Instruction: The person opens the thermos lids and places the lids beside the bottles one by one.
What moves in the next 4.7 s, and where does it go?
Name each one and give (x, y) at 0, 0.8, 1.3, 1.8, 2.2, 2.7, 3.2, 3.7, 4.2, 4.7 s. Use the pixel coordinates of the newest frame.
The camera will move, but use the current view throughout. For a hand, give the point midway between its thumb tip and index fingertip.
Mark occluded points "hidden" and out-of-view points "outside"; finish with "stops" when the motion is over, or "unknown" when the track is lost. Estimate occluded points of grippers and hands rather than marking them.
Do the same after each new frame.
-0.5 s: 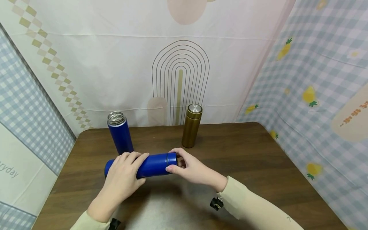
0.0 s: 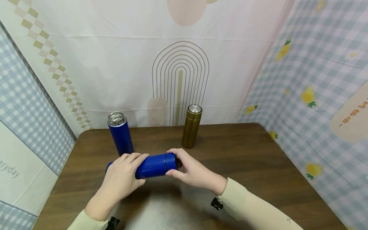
right hand: (168, 164) (171, 158) (170, 164) (170, 164) (174, 160) (174, 161) (173, 164) (175, 154) (176, 158) (174, 160)

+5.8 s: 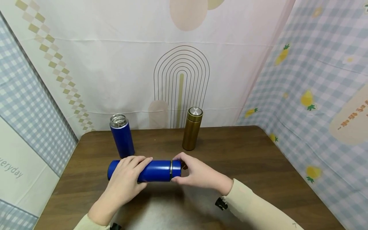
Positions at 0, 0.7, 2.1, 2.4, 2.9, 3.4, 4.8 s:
blue thermos bottle: (140, 171) (140, 171) (148, 140) (148, 139) (149, 139) (149, 139) (151, 131)
blue thermos lid: (177, 169) (179, 165) (184, 154) (182, 155) (176, 158) (171, 160) (163, 165)
left hand: (152, 170) (148, 170) (151, 137) (151, 136) (151, 136) (152, 135) (152, 130)
right hand: (174, 170) (177, 166) (183, 153) (180, 154) (175, 157) (170, 159) (163, 165)

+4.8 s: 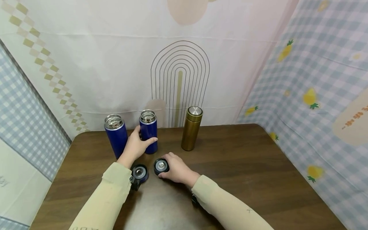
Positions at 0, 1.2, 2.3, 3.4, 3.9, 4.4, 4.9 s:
blue thermos lid: (162, 167) (163, 171) (172, 181) stops
gold thermos bottle: (191, 133) (191, 133) (191, 133) (191, 133) (189, 139) (177, 147) (153, 168)
gold thermos lid: (194, 113) (194, 113) (194, 113) (194, 114) (192, 125) (190, 132) (177, 155)
left hand: (150, 131) (150, 130) (166, 143) (191, 129) (189, 134) (182, 147) (161, 167)
right hand: (162, 167) (163, 167) (198, 142) (199, 117) (193, 125) (190, 134) (178, 156)

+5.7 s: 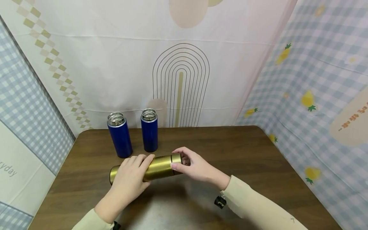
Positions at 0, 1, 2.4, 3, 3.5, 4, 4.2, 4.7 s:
left hand: (154, 167) (154, 174) (152, 175) (151, 169) stops

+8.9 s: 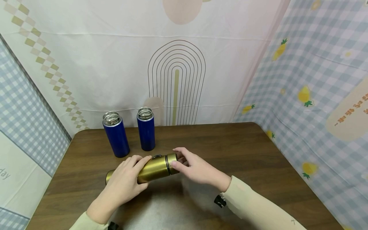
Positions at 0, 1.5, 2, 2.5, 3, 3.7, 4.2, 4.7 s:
gold thermos bottle: (138, 171) (138, 171) (139, 172) (137, 170) (135, 169) (143, 155) (161, 135) (171, 129)
gold thermos lid: (173, 164) (174, 165) (175, 168) (176, 162) (183, 158) (189, 154) (192, 154) (195, 157)
left hand: (151, 169) (152, 169) (152, 170) (149, 168) (147, 167) (150, 153) (166, 132) (175, 126)
right hand: (173, 157) (173, 162) (173, 167) (176, 161) (182, 158) (189, 154) (191, 153) (193, 154)

